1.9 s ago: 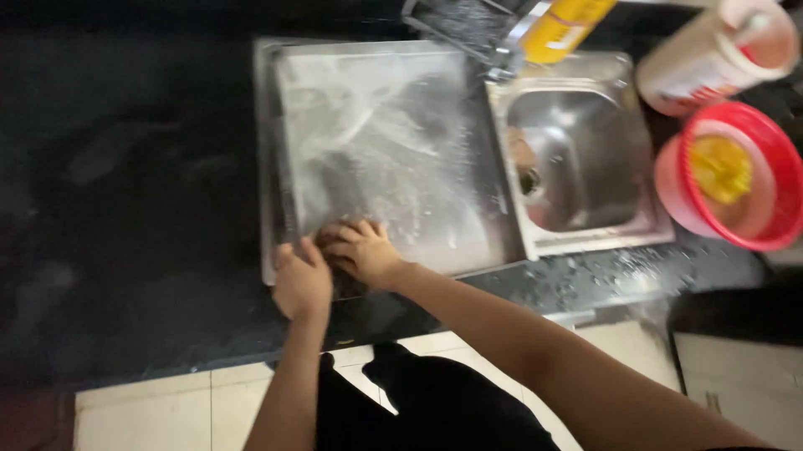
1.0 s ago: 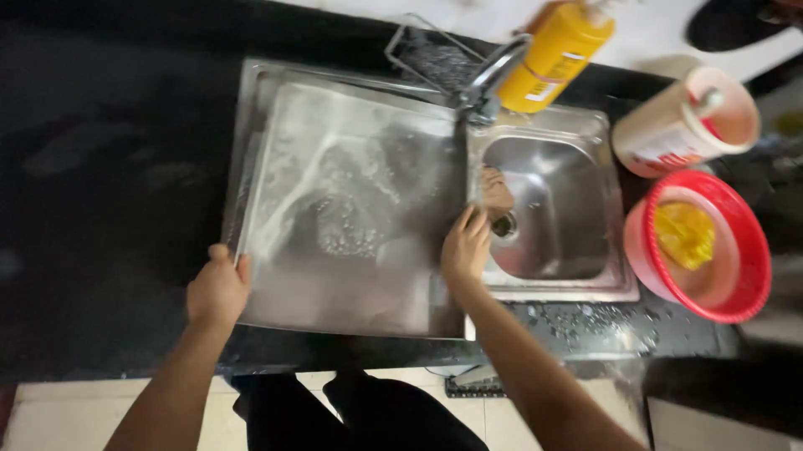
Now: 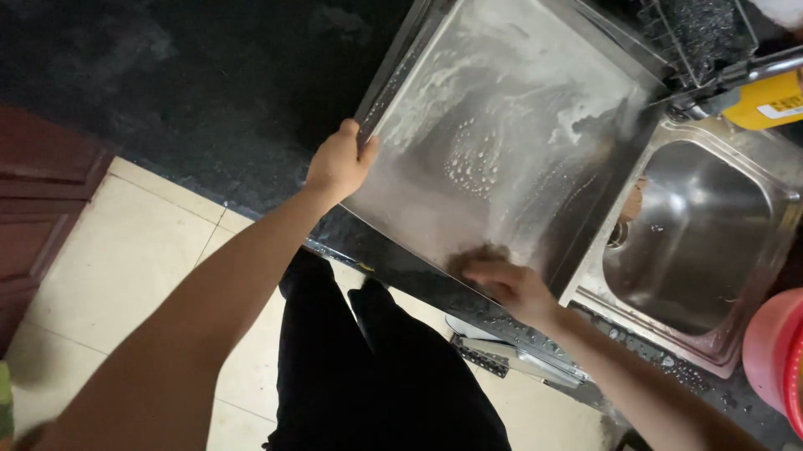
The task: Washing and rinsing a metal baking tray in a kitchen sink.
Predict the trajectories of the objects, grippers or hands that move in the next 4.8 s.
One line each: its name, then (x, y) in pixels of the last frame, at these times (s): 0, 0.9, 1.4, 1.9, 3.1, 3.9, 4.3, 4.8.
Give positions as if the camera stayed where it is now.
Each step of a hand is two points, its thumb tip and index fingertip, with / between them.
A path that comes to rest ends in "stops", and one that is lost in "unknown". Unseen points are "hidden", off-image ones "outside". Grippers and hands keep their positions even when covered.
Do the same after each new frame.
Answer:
metal baking tray: (499, 144) (494, 149) (504, 158) (503, 160) (502, 160) (508, 173) stops
brown mesh scrubbing cloth: (481, 264) (376, 212) (372, 205) (400, 222) outside (638, 114) (531, 147) (562, 106)
left hand: (375, 139)/(358, 137) (369, 140)/(356, 144) (364, 140)/(356, 151) (372, 141)/(359, 152) (390, 153)/(372, 153) (392, 156)/(374, 152) (390, 160)/(371, 159) (389, 159)/(370, 159)
right hand: (481, 283)/(466, 273) (371, 214)/(362, 215) (348, 205)/(339, 204) (389, 245)/(385, 237) (486, 14)/outside (625, 119)/(632, 107) (513, 146)/(527, 122) (537, 118)/(550, 89)

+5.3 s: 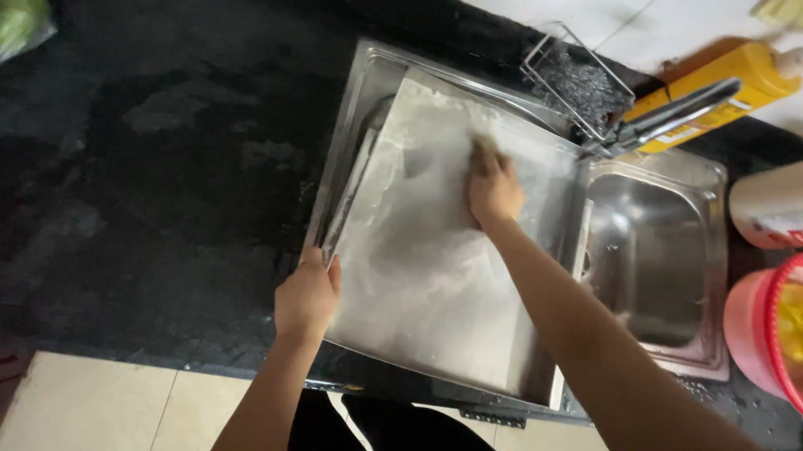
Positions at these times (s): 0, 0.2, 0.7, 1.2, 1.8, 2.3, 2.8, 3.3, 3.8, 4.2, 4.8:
metal baking tray: (454, 241) (452, 233) (456, 242) (461, 239) (468, 236) (470, 235) (464, 235) (459, 235) (465, 239) (462, 239) (457, 236)
brown mesh scrubbing cloth: (486, 160) (475, 214) (515, 215) (391, 155) (398, 129) (485, 133) (541, 164) (510, 299) (518, 176) (515, 159) (511, 262)
right hand: (479, 178)/(481, 147) (457, 216)/(466, 185) (503, 217)/(513, 195) (401, 121)/(402, 123) (398, 110)/(405, 89) (492, 126)/(507, 103) (558, 156)/(566, 142) (532, 267)/(546, 261) (554, 157)/(553, 161) (554, 158)/(585, 149) (519, 263)/(539, 261)

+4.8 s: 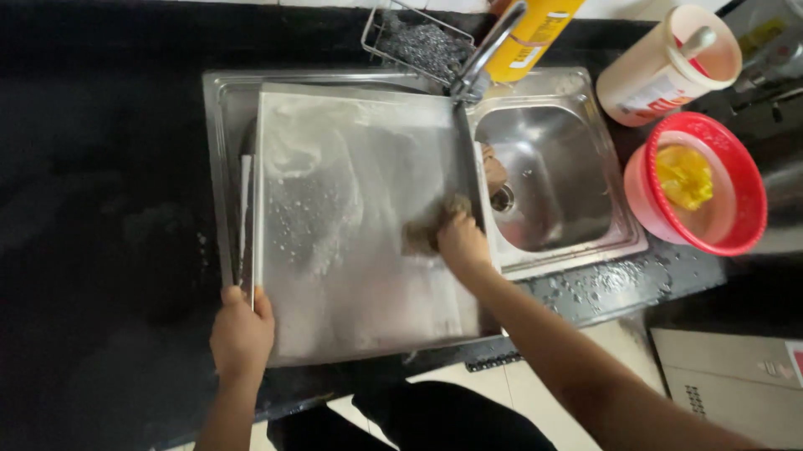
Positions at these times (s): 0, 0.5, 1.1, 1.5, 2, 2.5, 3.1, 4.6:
metal baking tray: (370, 223) (359, 228) (365, 245) (357, 239) (360, 240) (359, 234) (371, 238) (343, 253)
brown mesh scrubbing cloth: (437, 228) (428, 350) (308, 353) (403, 355) (397, 267) (357, 213) (488, 137) (414, 172)
left hand: (261, 289)/(241, 300) (240, 285)/(219, 295) (244, 284)/(226, 295) (241, 285)/(229, 295) (241, 287)/(228, 302) (253, 281)/(241, 298) (268, 280)/(259, 295) (407, 126)/(427, 129)
right hand: (443, 227)/(462, 219) (439, 345)/(418, 342) (318, 361)/(280, 368) (413, 355)/(385, 365) (412, 229)/(410, 197) (380, 182)/(371, 160) (504, 95)/(494, 101) (427, 120)/(411, 126)

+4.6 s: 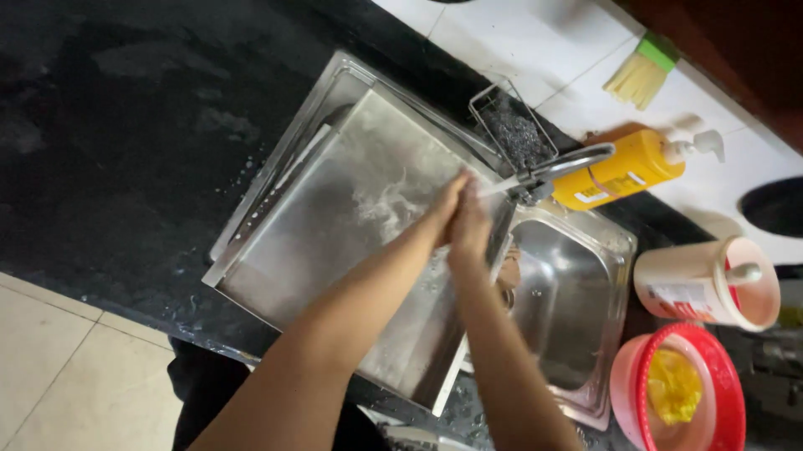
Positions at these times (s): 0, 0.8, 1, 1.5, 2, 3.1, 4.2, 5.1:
metal baking tray: (366, 251) (366, 251) (366, 251) (366, 251) (366, 251) (384, 257) (353, 240) (378, 232)
brown mesh scrubbing cloth: (462, 215) (457, 196) (463, 192) (481, 187) (525, 108) (523, 98) stops
left hand: (466, 178)/(480, 190) (452, 161)/(455, 165) (455, 158)/(471, 173) (474, 157)/(490, 160) (459, 210)/(449, 220) (403, 60)/(396, 83) (257, 179)/(246, 164) (241, 174)/(248, 155)
right hand: (486, 183)/(469, 180) (462, 175)/(455, 161) (465, 168)/(461, 159) (466, 178)/(472, 164) (524, 110)/(540, 89) (379, 288)/(377, 283) (448, 292)/(475, 285) (276, 290)/(249, 266)

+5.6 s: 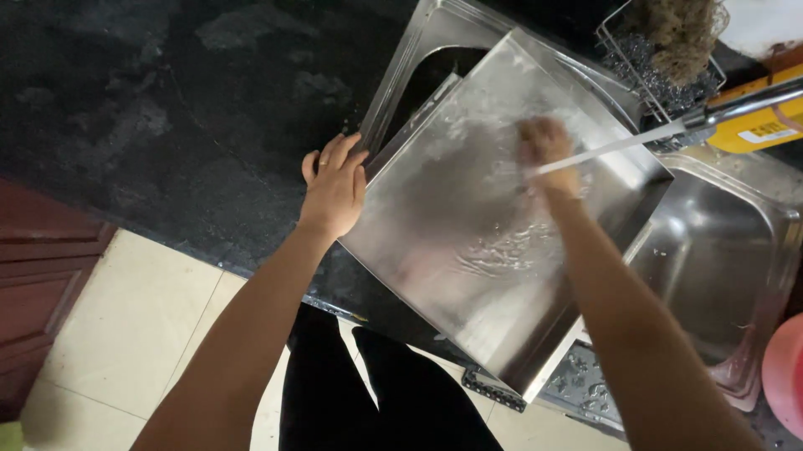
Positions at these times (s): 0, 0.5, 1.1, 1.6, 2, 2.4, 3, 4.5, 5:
metal baking tray: (504, 215) (511, 214) (506, 213) (512, 202) (514, 203) (506, 213) (512, 222) (525, 215) (543, 210)
left hand: (361, 170)/(364, 155) (360, 168)/(364, 155) (357, 165)/(362, 152) (356, 159)/(363, 146) (358, 158)/(365, 145) (382, 176)/(384, 141) (504, 139)/(500, 97) (507, 223)/(525, 187) (533, 364)/(545, 370)
right hand: (516, 151)/(514, 127) (371, 241)/(351, 222) (386, 204)/(378, 196) (388, 192)/(384, 178) (376, 200)/(380, 185) (472, 184)/(490, 157) (523, 246)/(544, 218) (669, 356)/(652, 332) (595, 374)/(626, 367)

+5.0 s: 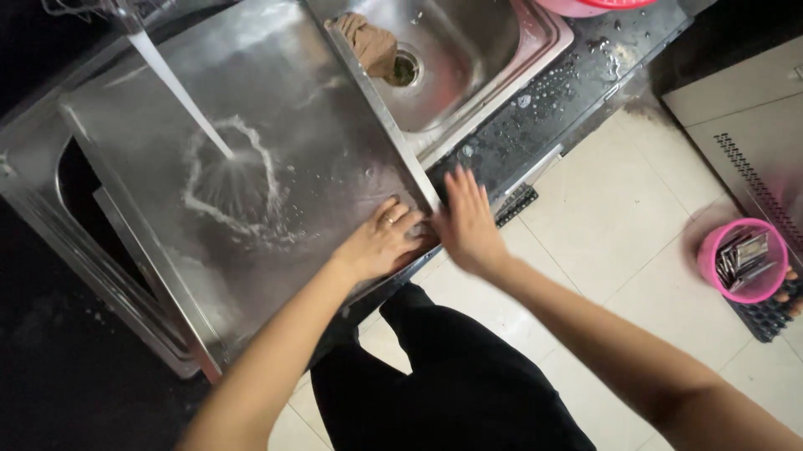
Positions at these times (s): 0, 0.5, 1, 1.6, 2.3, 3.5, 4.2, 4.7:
metal baking tray: (257, 182) (285, 212) (283, 207) (279, 222) (244, 276) (185, 243) (210, 106) (130, 162)
left hand: (412, 255)/(425, 244) (426, 250)/(433, 229) (356, 247)/(362, 222) (220, 266)/(197, 254) (56, 367)/(51, 338) (40, 273)/(28, 255) (69, 378)/(92, 348) outside/(155, 426)
right hand: (440, 210)/(452, 174) (405, 180)/(421, 137) (296, 168)/(285, 134) (385, 155)/(390, 124) (345, 177)/(349, 172) (259, 103)/(230, 113) (232, 24)/(222, 10) (133, 49)/(112, 0)

